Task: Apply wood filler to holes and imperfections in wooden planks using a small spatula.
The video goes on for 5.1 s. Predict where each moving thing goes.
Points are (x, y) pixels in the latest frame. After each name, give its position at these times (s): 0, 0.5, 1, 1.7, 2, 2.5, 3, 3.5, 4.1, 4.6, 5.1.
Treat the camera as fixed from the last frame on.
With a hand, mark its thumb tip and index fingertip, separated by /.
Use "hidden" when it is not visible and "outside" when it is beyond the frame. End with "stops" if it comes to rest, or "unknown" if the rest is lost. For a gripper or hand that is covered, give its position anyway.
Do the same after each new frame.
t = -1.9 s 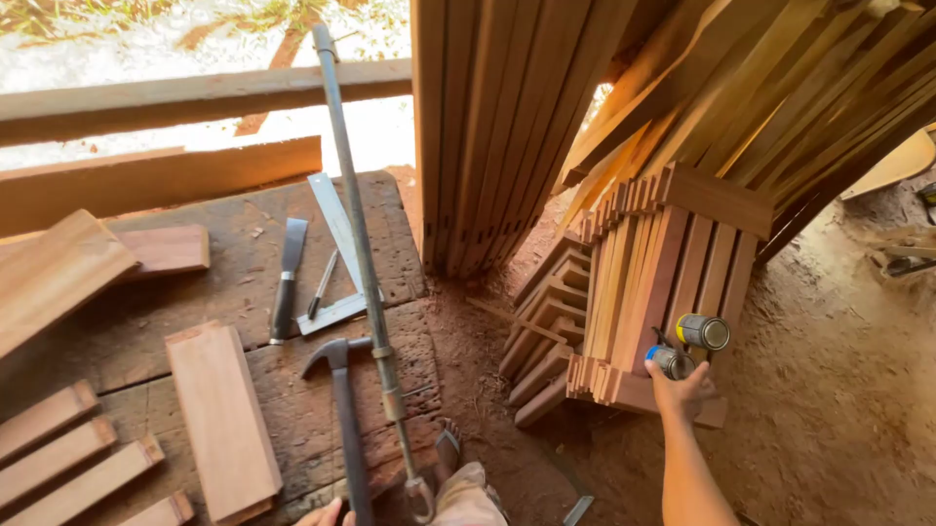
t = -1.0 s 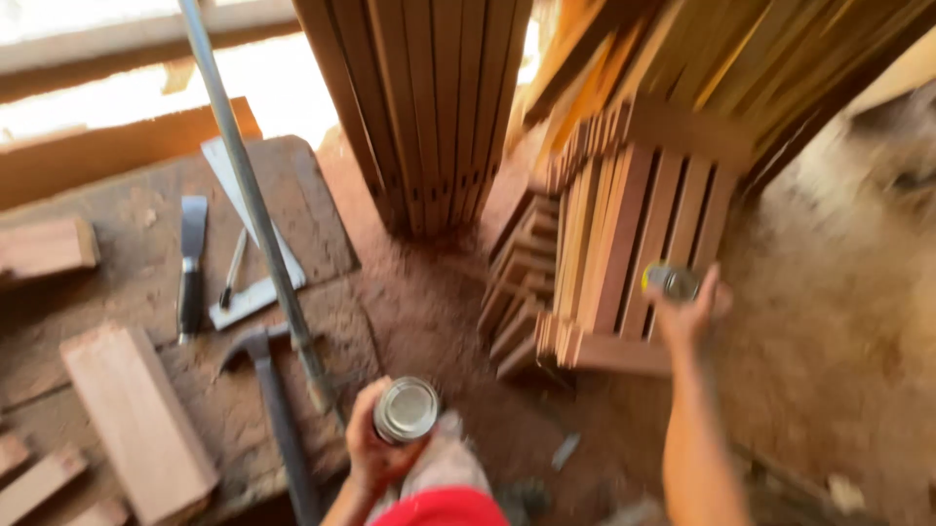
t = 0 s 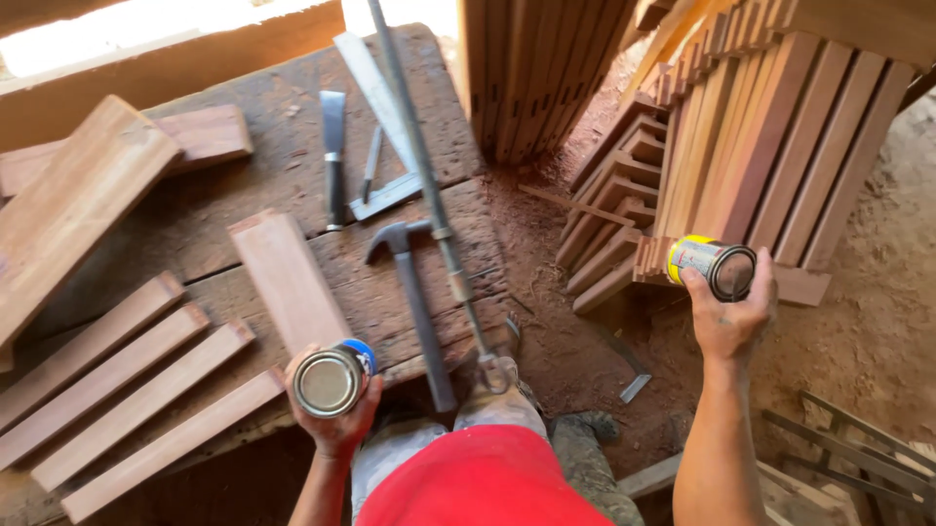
small tin can with blue label: (333, 378) (164, 483) (182, 491) (132, 520) (112, 489) (126, 468) (107, 471) (55, 492) (45, 491) (46, 500) (46, 500)
small tin can with yellow label: (711, 266) (342, 365) (261, 434) (239, 346) (173, 410) (103, 470) (112, 463) (123, 453) (89, 467) (93, 459) (94, 468)
round metal can lid: (733, 273) (493, 356) (247, 441) (222, 350) (147, 421) (65, 489) (74, 480) (83, 474) (43, 489) (46, 483) (46, 495)
thin metal spatula blade: hidden hidden hidden hidden hidden (172, 481) hidden hidden (123, 462) (178, 424) (103, 462)
left hand: (376, 380)/(311, 357) (176, 495)/(115, 482) (177, 501)/(114, 493) outside (83, 512)/(12, 515) (88, 506)/(27, 493) (76, 507)/(1, 523) outside outside (73, 498)/(19, 476) (74, 499)/(0, 500)
right hand: (691, 272)/(760, 255) (355, 386)/(393, 324) (277, 453)/(295, 380) (243, 363)/(258, 301) (179, 428)/(187, 363) (105, 498)/(107, 426) (110, 497)/(86, 430) (106, 498)/(89, 428) (92, 492)/(72, 440) (178, 434)/(183, 426) (103, 472)/(85, 456)

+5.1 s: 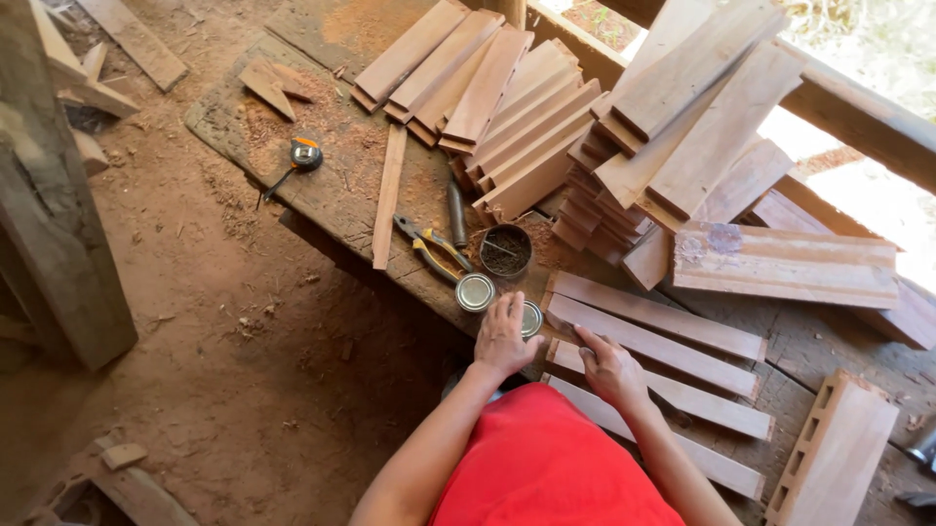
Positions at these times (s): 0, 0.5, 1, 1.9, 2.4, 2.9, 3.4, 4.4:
round metal can lid: (529, 317) (531, 323) (522, 320) (671, 99) (678, 105) stops
thin metal spatula blade: (588, 345) (616, 372) (564, 346) (667, 347) (739, 214) (716, 123) (731, 213) (731, 346)
wide wooden board with filler stain: (785, 266) (785, 266) (785, 266) (785, 266) (785, 266) (785, 266) (785, 266) (812, 273)
tall stack of wooden planks: (690, 124) (690, 124) (690, 124) (690, 124) (661, 137) (678, 94) (701, 110) (701, 110)
left hand: (539, 338)/(516, 293) (521, 341)/(535, 307) (523, 350)/(533, 313) (669, 125)/(638, 87) (604, 68)/(601, 62) (635, 72)/(620, 78) (582, 56)/(581, 75) (521, 368)/(517, 353)
right hand: (583, 351)/(579, 327) (576, 348)/(573, 337) (570, 351)/(570, 337) (669, 361)/(677, 350) (745, 179)/(742, 178) (703, 105)/(712, 113) (766, 161)/(738, 163) (781, 301)/(776, 299)

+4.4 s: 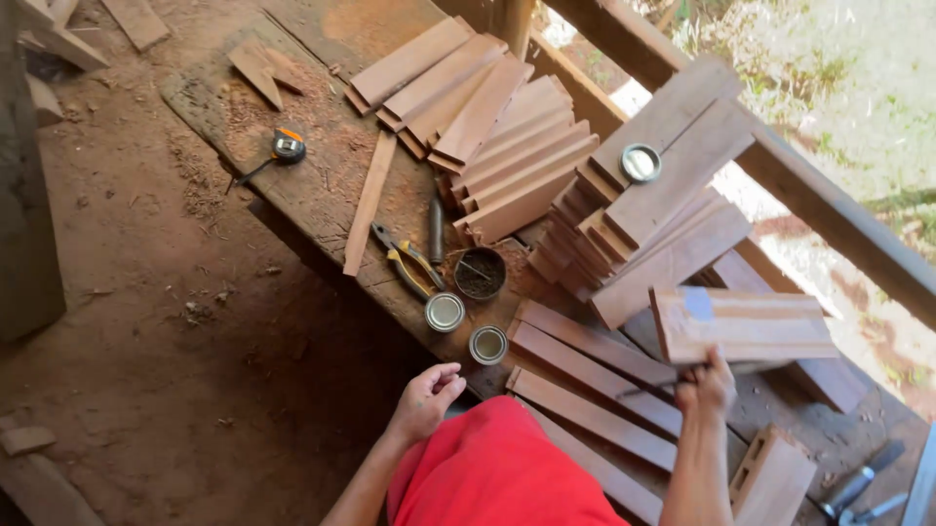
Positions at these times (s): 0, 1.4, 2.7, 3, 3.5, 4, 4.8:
small tin can with yellow label: (488, 346) (488, 346) (488, 346) (487, 357) (415, 256) (389, 262) (372, 245)
thin metal spatula blade: (665, 384) (597, 367) (528, 337) (534, 323) (536, 317) (521, 293) (499, 302)
wide wooden board with filler stain: (743, 326) (380, 236) (416, 210) stops
left hand: (463, 385)/(462, 370) (361, 257)/(370, 255) (448, 340)/(445, 288) (474, 380)/(490, 333) (430, 282)/(400, 215) (397, 280)/(384, 236) (401, 265)/(346, 225)
right hand: (714, 348)/(710, 346) (577, 356)/(574, 350) (520, 355)/(532, 337) (531, 347)/(537, 331) (545, 330)/(549, 305) (463, 292)/(455, 252) (421, 288)/(417, 256)

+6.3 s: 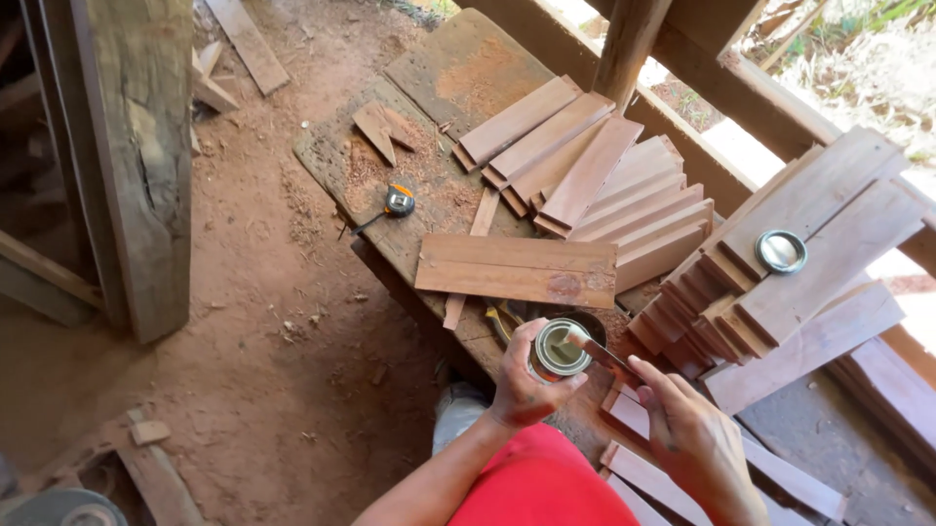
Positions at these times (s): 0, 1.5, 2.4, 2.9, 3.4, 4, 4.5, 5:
thin metal spatula blade: (622, 367) (592, 370) (609, 381) (619, 381) (606, 375) (620, 383) (599, 380) (621, 403)
left hand: (582, 375)/(546, 323) (583, 374)/(554, 330) (582, 381)/(561, 335) (585, 376)/(560, 328) (583, 378)/(552, 325) (584, 380)/(556, 326) (588, 383)/(559, 333) (589, 378)/(553, 322)
right hand: (643, 396)/(635, 362) (617, 405)/(606, 366) (632, 416)/(624, 379) (650, 418)/(638, 385) (640, 414)/(625, 383) (642, 414)/(638, 386) (627, 408)/(615, 382) (632, 425)/(620, 402)

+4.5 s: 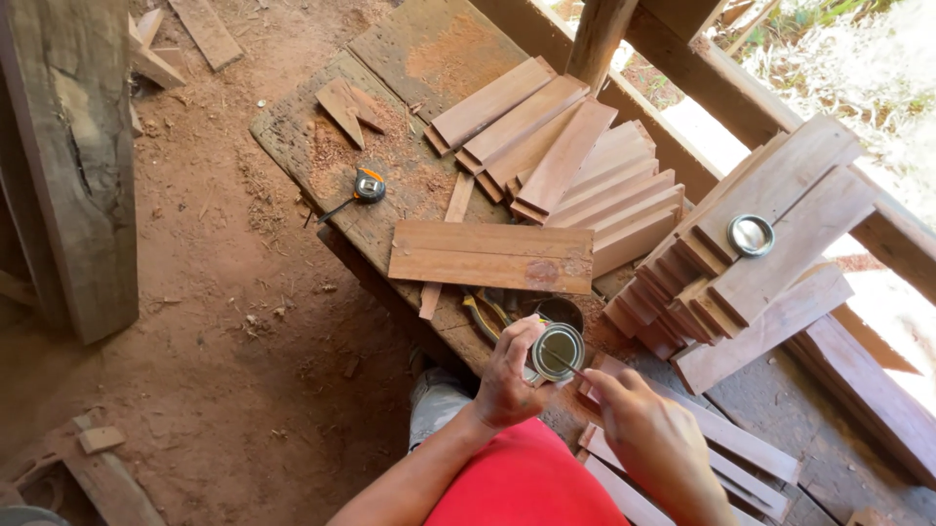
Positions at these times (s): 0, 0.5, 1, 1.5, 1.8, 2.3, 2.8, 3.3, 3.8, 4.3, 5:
small tin can with yellow label: (556, 352) (548, 341) (532, 336) (466, 347) (415, 259) (435, 188) (444, 181) (444, 181) (444, 181) (439, 192) hidden
round metal can lid: (750, 235) (750, 235) (750, 235) (750, 235) (750, 235) (750, 235) (750, 235) (756, 258) (488, 174) (445, 195) hidden
thin metal spatula blade: (578, 373) (596, 392) (590, 376) (623, 382) (621, 377) (616, 398) (627, 424) (656, 423) (643, 406) (633, 393) (605, 405)
left hand: (567, 375)/(539, 327) (567, 370)/(532, 315) (546, 361)/(513, 313) (481, 356)/(451, 323) (440, 269)/(396, 246) (448, 206)/(425, 170) (554, 203)/(548, 183) (765, 263)/(798, 220) (501, 164)/(498, 162) (447, 201)/(437, 194) (470, 186)/(468, 175)
right hand: (606, 400)/(593, 374) (607, 413)/(595, 391) (602, 408)/(595, 379) (617, 403)/(616, 378) (617, 400)/(617, 378) (604, 423)/(610, 404) (609, 440)/(622, 424) (638, 442)/(653, 424) unknown

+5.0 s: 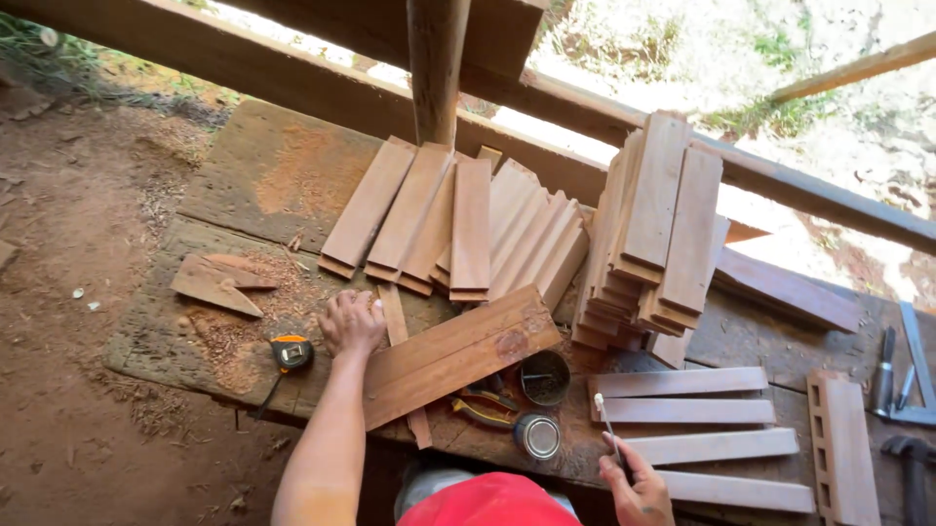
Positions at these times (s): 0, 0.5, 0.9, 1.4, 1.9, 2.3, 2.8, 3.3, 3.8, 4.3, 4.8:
thin metal spatula blade: (611, 435) (615, 449) (601, 425) (571, 373) (552, 380) (550, 377) (540, 367) (533, 368) (559, 404) (608, 424) (590, 455)
wide wooden board with filler stain: (456, 355) (456, 355) (465, 361) (482, 395) (476, 404) (473, 403) (468, 400) (468, 400) (467, 396) (461, 386) (467, 379)
left hand: (377, 305)/(367, 293) (387, 304)/(370, 293) (471, 410)/(450, 331) (499, 440)/(472, 377) (497, 441)/(465, 380) (492, 438)/(463, 378) (484, 430)/(461, 377) (481, 431)/(460, 378) (480, 427)/(460, 376) (477, 430)/(453, 367) (543, 480)/(548, 424)
right hand: (605, 464)/(607, 438) (613, 474)/(615, 445) (618, 451)/(607, 428) (583, 395)/(576, 368) (568, 412)/(555, 386) (580, 408)/(564, 383) (547, 386)/(542, 362) (545, 393)/(539, 367) (561, 408)/(552, 384) (609, 442)/(611, 417) (599, 474)/(600, 448)

